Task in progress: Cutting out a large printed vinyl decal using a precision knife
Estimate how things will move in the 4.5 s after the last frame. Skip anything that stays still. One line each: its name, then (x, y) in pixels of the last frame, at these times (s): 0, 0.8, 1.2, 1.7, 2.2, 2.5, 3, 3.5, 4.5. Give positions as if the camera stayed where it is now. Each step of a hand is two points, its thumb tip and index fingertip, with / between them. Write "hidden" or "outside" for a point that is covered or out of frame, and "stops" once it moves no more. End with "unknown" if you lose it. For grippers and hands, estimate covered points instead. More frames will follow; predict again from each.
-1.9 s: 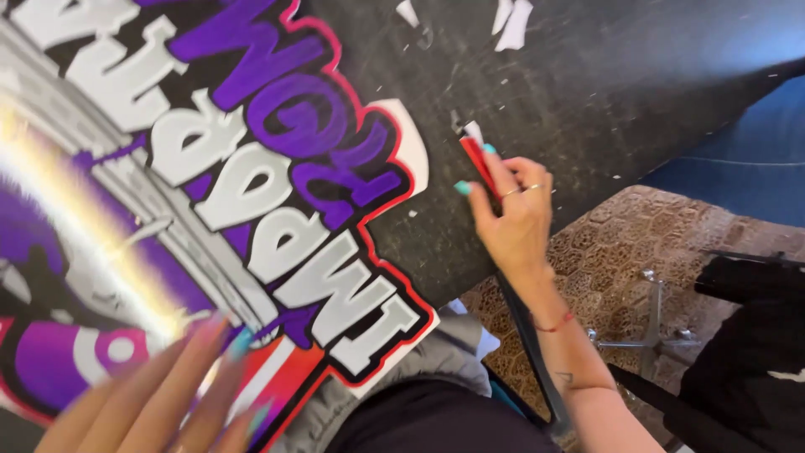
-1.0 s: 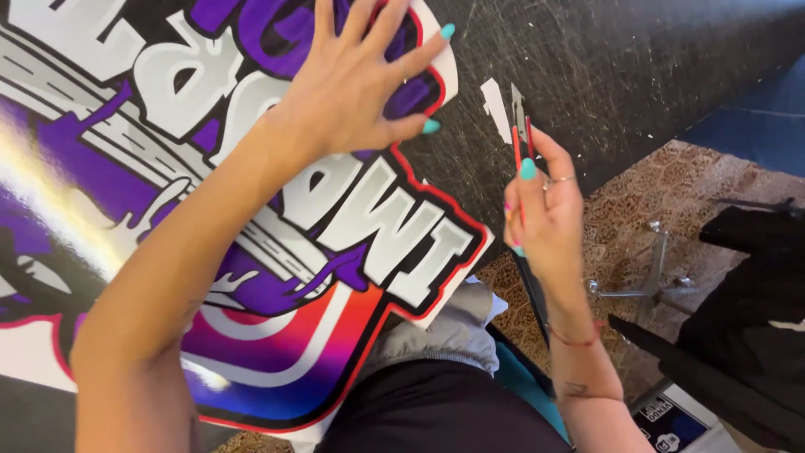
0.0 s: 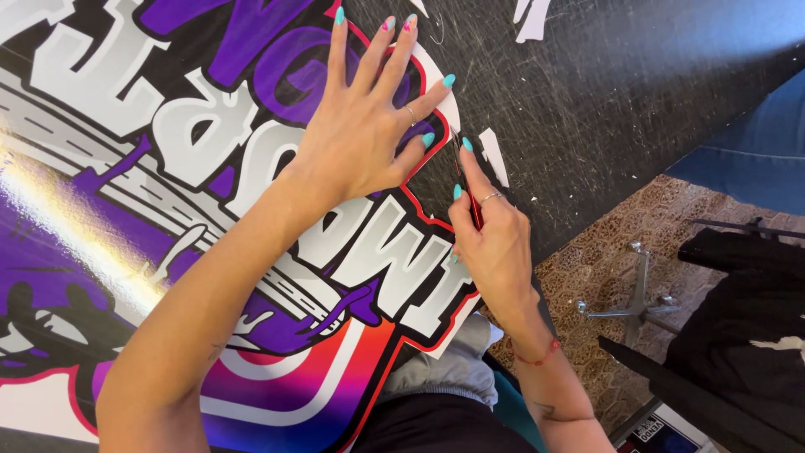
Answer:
large printed sneaker decal: (199, 224) (199, 224) (199, 224) (187, 304) (171, 326) (177, 310) stops
red precision knife: (468, 186) (465, 172) (512, 191) (473, 227) (446, 235) (453, 195) (392, 182) (383, 175) (389, 175)
left hand: (426, 141)/(447, 88) (423, 139)/(442, 87) (441, 178)/(447, 89) (408, 293)/(440, 211) (389, 306)/(417, 230) (391, 279)/(367, 197) (382, 274)/(363, 207) stops
right hand: (466, 199)/(461, 151) (472, 195)/(464, 148) (496, 223)/(484, 224) (448, 236)/(433, 220) (417, 251)/(416, 252) (457, 216)/(437, 197) (439, 175)/(385, 176) (431, 165)/(375, 173) (440, 177)/(387, 173)

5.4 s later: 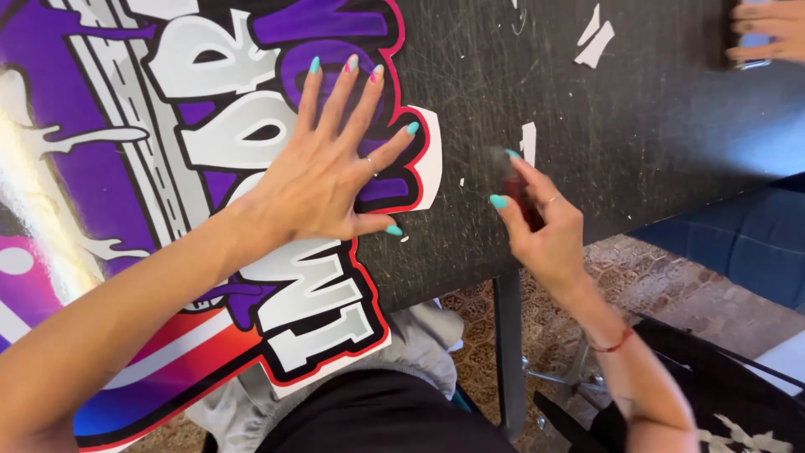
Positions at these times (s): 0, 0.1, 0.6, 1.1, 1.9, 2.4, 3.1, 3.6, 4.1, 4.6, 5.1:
large printed sneaker decal: (153, 145) (153, 145) (94, 142) (63, 148) (82, 134) stops
red precision knife: (518, 195) (539, 173) (436, 84) (483, 89) (436, 151) (435, 141) (416, 136) (412, 133) (409, 138) (406, 140) (415, 162)
triangular white vinyl scrap: hidden hidden (411, 110) (477, 59) stops
left hand: (396, 224)/(413, 130) (395, 227)/(414, 135) (370, 232)/(383, 189) (337, 246)/(332, 171) (344, 182)/(368, 132) (343, 172)/(366, 122) (344, 164)/(358, 116) (343, 163)/(358, 117) (348, 165)/(364, 117) (346, 170)/(363, 117) (347, 172)/(363, 116)
right hand: (500, 194)/(504, 155) (492, 173)/(490, 151) (406, 93)/(414, 117) (463, 107)/(456, 91) (441, 173)/(433, 125) (437, 168)/(433, 123) (427, 155)/(409, 115) (429, 150)/(403, 109) (428, 164)/(404, 119) (421, 170)/(407, 130) (429, 207)/(415, 155)

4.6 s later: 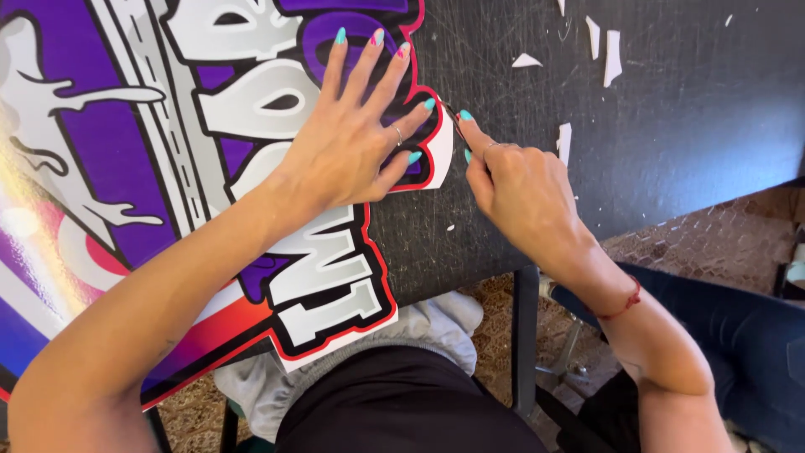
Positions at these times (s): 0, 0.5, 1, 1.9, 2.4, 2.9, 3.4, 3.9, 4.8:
large printed sneaker decal: (170, 116) (170, 116) (170, 116) (163, 102) (170, 101) (150, 98) (161, 90) (161, 90) (185, 97)
red precision knife: (465, 132) (468, 154) (491, 179) (484, 72) (477, 82) (594, 81) (611, 212) (617, 218) (522, 138)
thin white vinyl sliver: hidden hidden hidden hidden (452, 118) (538, 73) (495, 55) stops
left hand: (411, 158)/(431, 108) (412, 160)/(430, 108) (413, 164)/(435, 114) (417, 159)/(440, 80) (416, 204)/(434, 122) (349, 215)/(339, 144) outside outside outside
right hand: (480, 161)/(465, 123) (477, 196)/(469, 147) (492, 204)/(492, 158) (458, 82)/(467, 122) (455, 100)/(469, 133) (569, 94)/(567, 78) (597, 222)/(614, 205) (599, 229)/(624, 208) (481, 155)/(486, 143)

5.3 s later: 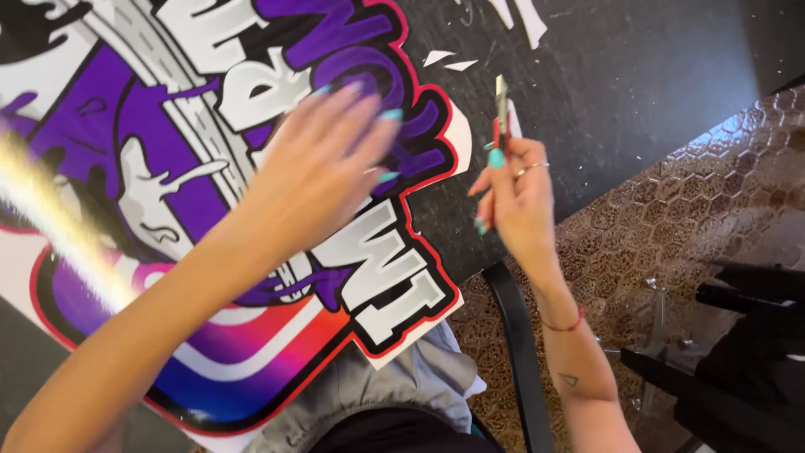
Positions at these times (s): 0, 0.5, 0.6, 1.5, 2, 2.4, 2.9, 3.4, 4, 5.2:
large printed sneaker decal: (220, 166) (220, 166) (220, 166) (220, 166) (220, 166) (220, 166) (220, 166) (220, 166) (220, 166) (210, 148)
red precision knife: (502, 128) (464, 129) (459, 126) (447, 122) (445, 128) (439, 132) (441, 136) (443, 144) (462, 189) (508, 75)
left hand: (362, 170)/(372, 124) (403, 140)/(416, 96) (398, 139)/(411, 95) (390, 141)/(402, 98) (401, 162)/(405, 99) (404, 191)/(406, 99) (407, 188)/(406, 103) (409, 186)/(404, 104) (412, 192)/(410, 107) (452, 161)/(462, 129)
right hand: (502, 154)/(497, 152) (476, 147)/(461, 105) (469, 142)/(453, 103) (463, 135)/(444, 108) (457, 142)/(438, 112) (449, 146)/(437, 117) (454, 150)/(440, 122) (451, 162)/(440, 131) (470, 225)/(464, 184) (479, 87)/(471, 103)

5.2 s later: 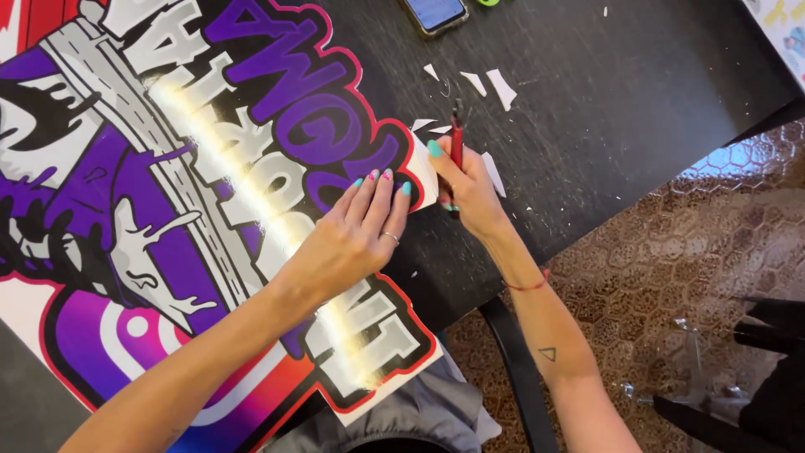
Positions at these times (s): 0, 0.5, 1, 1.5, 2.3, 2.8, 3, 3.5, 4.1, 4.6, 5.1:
large printed sneaker decal: (195, 216) (207, 212) (194, 214) (185, 226) (208, 226) (208, 226) (208, 226) (208, 226) (208, 226) (208, 226) (199, 234)
red precision knife: (457, 141) (450, 136) (529, 150) (416, 146) (464, 180) (421, 198) (419, 197) (417, 196) (417, 201) (455, 216) (427, 189)
pointed white vinyl scrap: (425, 170) (429, 176) (529, 132) (448, 138) stops
left hand: (397, 222)/(404, 193) (386, 196)/(398, 144) (366, 222)/(378, 161) (357, 233)/(373, 178) (398, 234)/(388, 184) (378, 219)/(387, 184) (376, 217)/(386, 183) (374, 216)/(385, 182) (374, 218)/(387, 180) (385, 230)/(388, 182) (387, 255)/(380, 217)
right hand: (431, 152)/(426, 165) (422, 154)/(414, 175) (517, 136)/(492, 160) (403, 146)/(397, 175) (469, 199)/(465, 174) (431, 210)/(413, 178) (429, 207)/(412, 180) (430, 210)/(414, 183) (425, 216)/(413, 191) (447, 246)/(451, 207) (412, 185)/(399, 188)

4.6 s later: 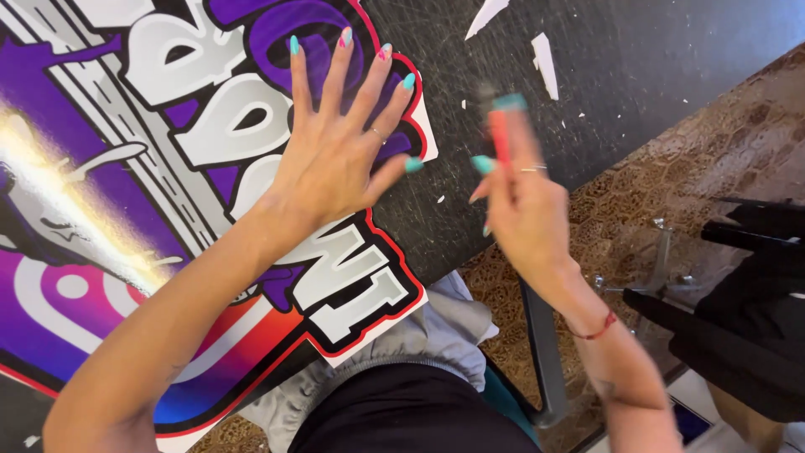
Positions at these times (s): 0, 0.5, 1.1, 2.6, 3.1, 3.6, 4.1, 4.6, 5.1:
large printed sneaker decal: (148, 154) (139, 177) (62, 249) hidden (267, 216) stops
red precision knife: (499, 136) (467, 97) (440, 71) (443, 227) (365, 276) (360, 277) (353, 281) (344, 287) (364, 274)
left hand: (406, 156)/(411, 86) (415, 195)/(406, 144) (270, 347)/(229, 330) unknown
right hand: (485, 177)/(495, 123) (449, 94)/(425, 94) (407, 61)/(393, 93) (443, 232)/(425, 223) (405, 272)/(364, 280) (396, 270)/(353, 281) (390, 275)/(346, 286) (381, 279)/(332, 289) (401, 266)/(356, 277)

